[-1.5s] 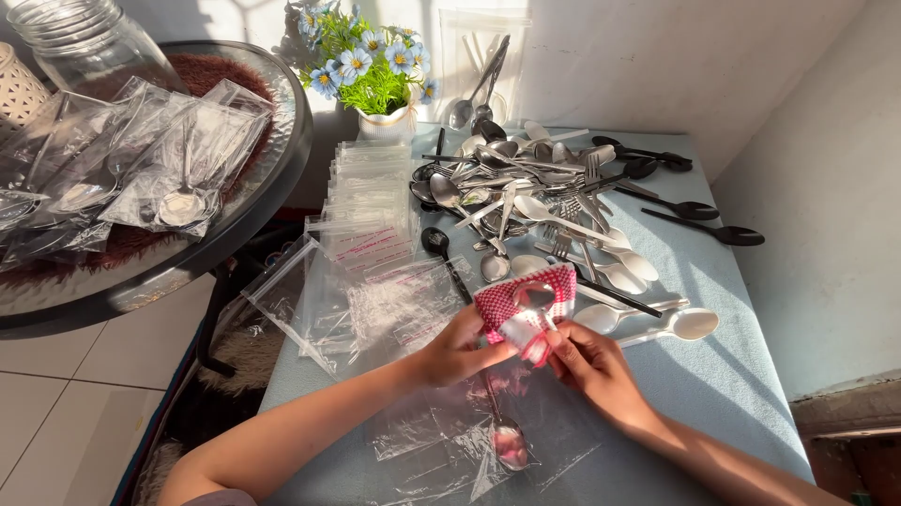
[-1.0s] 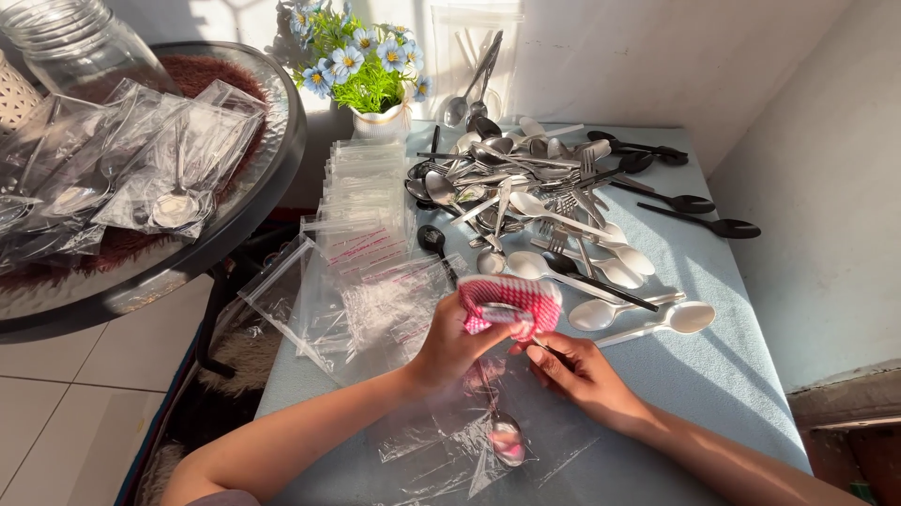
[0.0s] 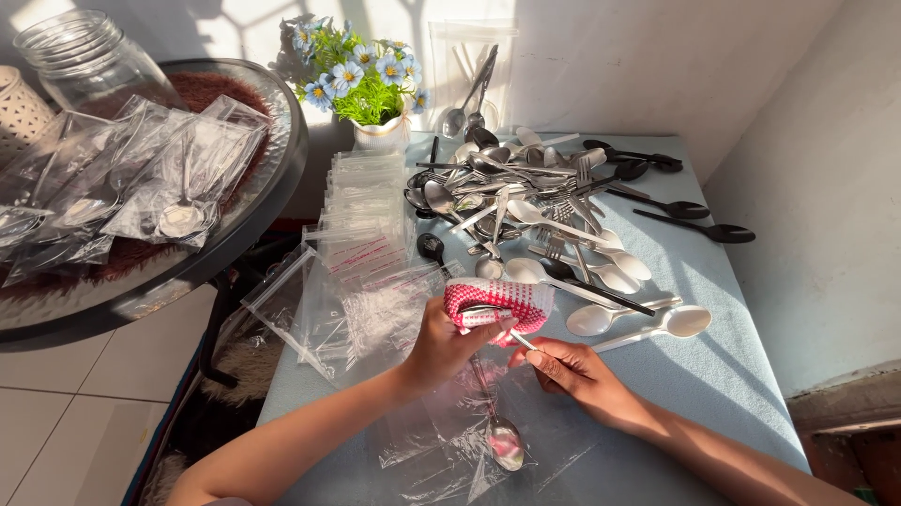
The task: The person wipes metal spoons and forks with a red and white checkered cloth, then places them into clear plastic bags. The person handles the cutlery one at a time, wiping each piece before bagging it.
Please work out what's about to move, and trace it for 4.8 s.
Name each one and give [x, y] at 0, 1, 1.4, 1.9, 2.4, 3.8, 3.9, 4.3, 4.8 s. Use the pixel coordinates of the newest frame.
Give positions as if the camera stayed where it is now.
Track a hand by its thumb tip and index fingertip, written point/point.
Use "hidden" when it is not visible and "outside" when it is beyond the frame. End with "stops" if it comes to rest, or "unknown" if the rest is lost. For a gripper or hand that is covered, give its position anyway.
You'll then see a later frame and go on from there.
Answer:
red and white checkered cloth: [498, 306] [496, 299] [501, 301] [500, 314] [495, 308] [490, 295] [498, 298] [524, 336] [539, 357]
metal spoon: [512, 332] [522, 334] [524, 335] [511, 336] [520, 338] [484, 295] [490, 298] [526, 348] [529, 341]
left hand: [510, 326]/[507, 317] [499, 317]/[494, 296] [503, 319]/[502, 322] [511, 331]/[511, 325] [503, 323]/[503, 318] [485, 300]/[488, 317] [494, 301]/[477, 331] [533, 353]/[538, 344] [542, 377]/[534, 370]
right hand: [532, 356]/[509, 369] [538, 358]/[513, 364] [541, 359]/[518, 367] [534, 361]/[514, 372] [533, 358]/[520, 376] [529, 367]/[499, 367] [529, 373]/[499, 374] [532, 375]/[519, 377] [554, 375]/[534, 324]

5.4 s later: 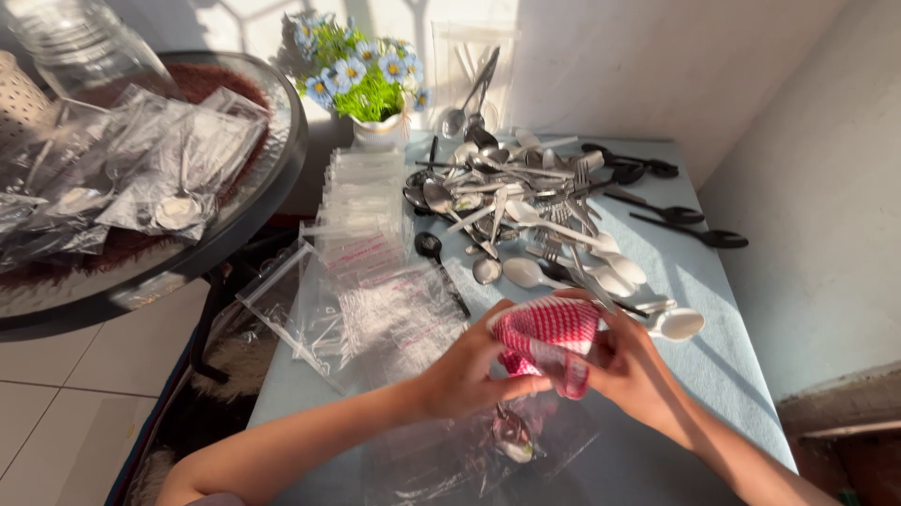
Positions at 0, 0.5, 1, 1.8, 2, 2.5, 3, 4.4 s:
red and white checkered cloth: [546, 337] [621, 245] [633, 279] stops
metal spoon: [584, 288] [622, 287] [532, 360] [510, 420] [514, 399] [536, 376] [605, 266] [736, 168]
metal spoon: [507, 420] [507, 420] [507, 420] [507, 420] [507, 420] [506, 315] [526, 311] [553, 339]
clear plastic bag: [500, 426] [500, 426] [500, 426] [500, 426] [500, 426] [498, 327] [552, 276] [573, 308]
left hand: [550, 386]/[555, 356] [465, 276]/[482, 263] [443, 258]/[452, 249] [453, 263]/[454, 255] [443, 257]/[444, 250] [459, 257]/[477, 252] [546, 256]/[555, 234] [558, 257]/[533, 249]
right hand: [552, 367]/[552, 300] [643, 304]/[625, 305] [566, 368]/[517, 322] [532, 406]/[476, 381] [555, 397]/[492, 364] [559, 383]/[502, 346] [599, 298]/[603, 266] [763, 132]/[846, 87]

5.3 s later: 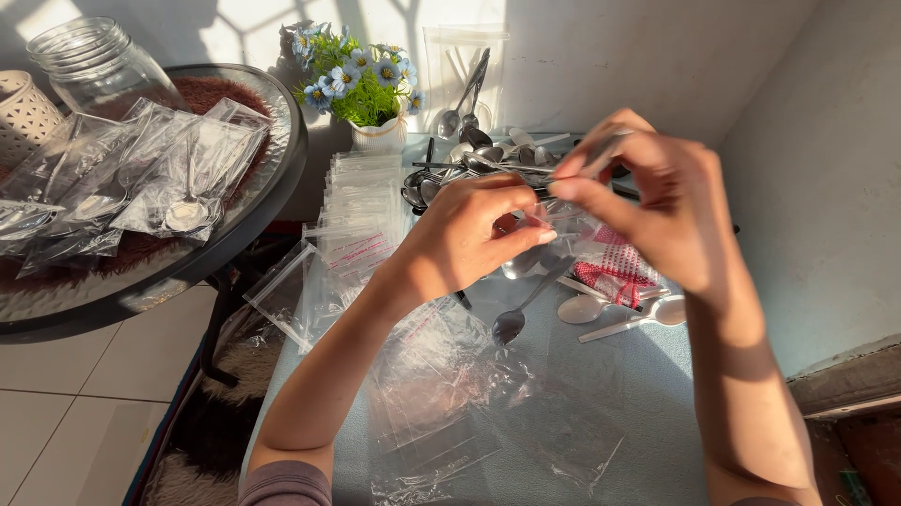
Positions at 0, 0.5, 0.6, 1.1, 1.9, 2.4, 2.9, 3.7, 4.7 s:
metal spoon: [577, 183] [486, 151] [478, 158] [495, 240] [522, 215] [509, 214] [511, 203] [304, 175] hidden
metal spoon: [534, 294] [511, 257] [519, 251] [546, 232] [579, 208] [563, 215] [564, 205] [336, 177] hidden
clear plastic bag: [542, 260] [519, 212] [512, 213] [511, 177] [550, 156] [542, 190] [535, 191] [335, 143] [90, 176]
left hand: [550, 234]/[527, 230] [497, 169]/[489, 171] [491, 159]/[492, 155] [483, 139]/[481, 144] [506, 153]/[522, 132] [498, 149]/[510, 141] [498, 147]/[504, 145] [299, 98]/[309, 121] [156, 154]/[90, 114]
right hand: [556, 192]/[566, 186] [531, 211]/[516, 170] [533, 199]/[523, 165] [541, 173]/[558, 143] [590, 125]/[596, 99] [585, 141]/[586, 117] [580, 126]/[587, 136] [589, 121]/[580, 115] [562, 204]/[550, 194]

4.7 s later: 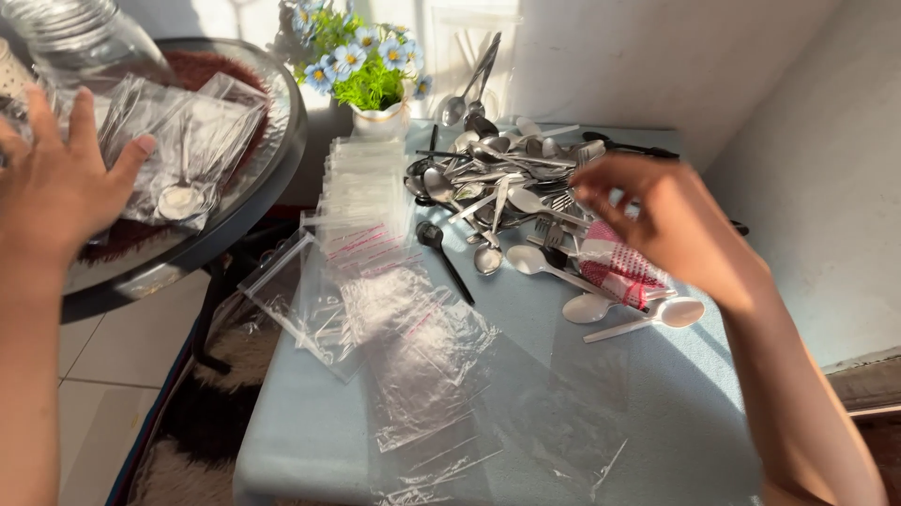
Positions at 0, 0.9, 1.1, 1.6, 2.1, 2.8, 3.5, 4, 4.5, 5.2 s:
red and white checkered cloth: [619, 267] [619, 267] [619, 267] [618, 256] [585, 387] [596, 441] stops
clear plastic bag: [77, 155] [100, 160] stops
clear plastic bag: [429, 372] [429, 372] [465, 384] [440, 380] [443, 354] [456, 365] [459, 373] [452, 376] stops
left hand: [149, 133]/[76, 86] [515, 397]/[512, 299] [503, 375]/[505, 372] [452, 316]/[446, 289] [433, 300]/[435, 243] [457, 286]/[462, 243] [464, 325]/[467, 301] [489, 346]/[501, 325] [490, 350]/[500, 331] [490, 353]/[500, 335]
right hand: [581, 199]/[568, 188] [581, 341]/[555, 295] [553, 383]/[522, 332] [634, 287]/[595, 268] [616, 416]/[571, 372] [531, 352]/[517, 355] [563, 303]/[559, 290] [585, 281]/[581, 271] [547, 278]/[535, 259] [520, 260]/[510, 258]

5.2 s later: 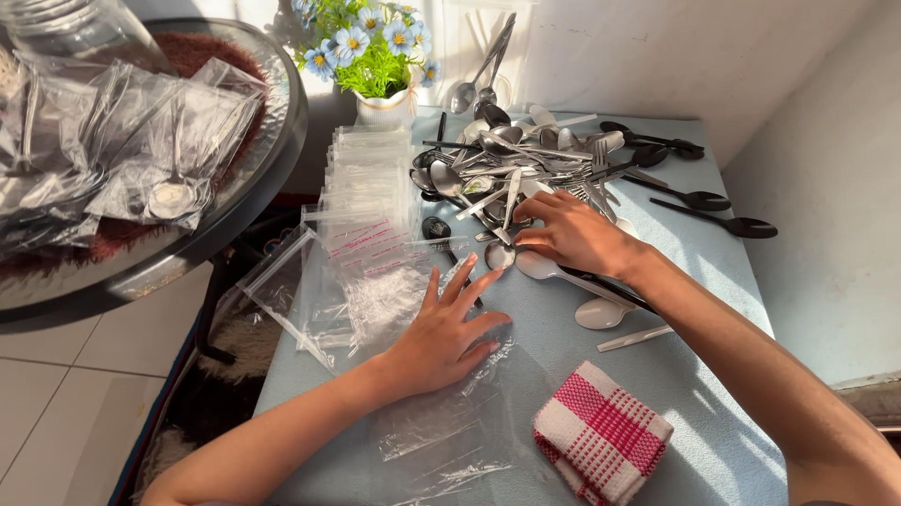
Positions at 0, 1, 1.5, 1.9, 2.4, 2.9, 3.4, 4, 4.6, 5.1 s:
red and white checkered cloth: [601, 433] [613, 433] [616, 442] [619, 447] [548, 278] [518, 251] [545, 280] [531, 302] [551, 267] [525, 281]
metal spoon: hidden hidden hidden [575, 187] [573, 159] [595, 273] [577, 307] [551, 360] [586, 310] [547, 345]
left hand: [494, 342]/[505, 323] [584, 435]/[593, 383] [585, 435]/[603, 377] [591, 435]/[576, 419] [534, 298]/[530, 264] [501, 271]/[501, 251] [514, 276]/[498, 262] [520, 288]/[513, 282] [512, 282]/[526, 253] [541, 323]/[529, 276]
right hand: [528, 246]/[517, 243] [600, 212]/[586, 196] [558, 205]/[557, 201] [565, 188]/[560, 191] [583, 170]/[589, 163] [559, 288]/[562, 263] [588, 324]/[559, 301] [569, 350]/[539, 346] [595, 312]/[573, 272] [563, 342]/[534, 331]

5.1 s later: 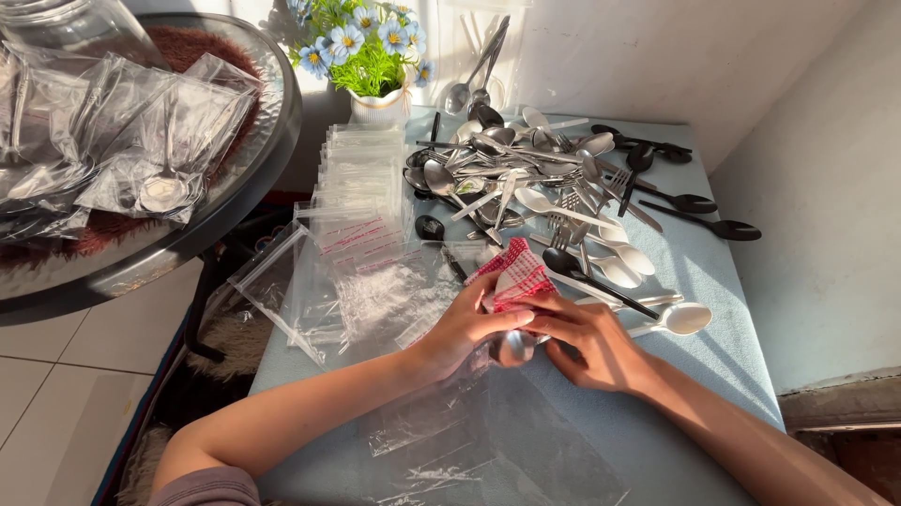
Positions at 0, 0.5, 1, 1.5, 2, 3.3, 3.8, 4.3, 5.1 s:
red and white checkered cloth: [514, 278] [488, 257] [506, 275] [513, 273] [499, 261] [509, 276] [502, 280] [501, 293] [461, 257]
metal spoon: [535, 342] [562, 279] [564, 283] [563, 285] [551, 291] [565, 280] [544, 305] [532, 332] [504, 313]
left hand: [528, 319]/[518, 274] [485, 272]/[487, 246] [511, 304]/[517, 277] [511, 283]/[517, 261] [501, 276]/[502, 248] [497, 281]/[518, 288] [517, 301]/[518, 280] [507, 300]/[513, 293] [478, 273]/[437, 288]
right hand: [550, 339]/[522, 329] [561, 292]/[545, 277] [553, 306]/[543, 278] [562, 297]/[545, 281] [559, 306]/[552, 294] [562, 301]/[555, 328] [542, 310]/[549, 354] [524, 330]/[548, 378] [522, 343]/[504, 361]

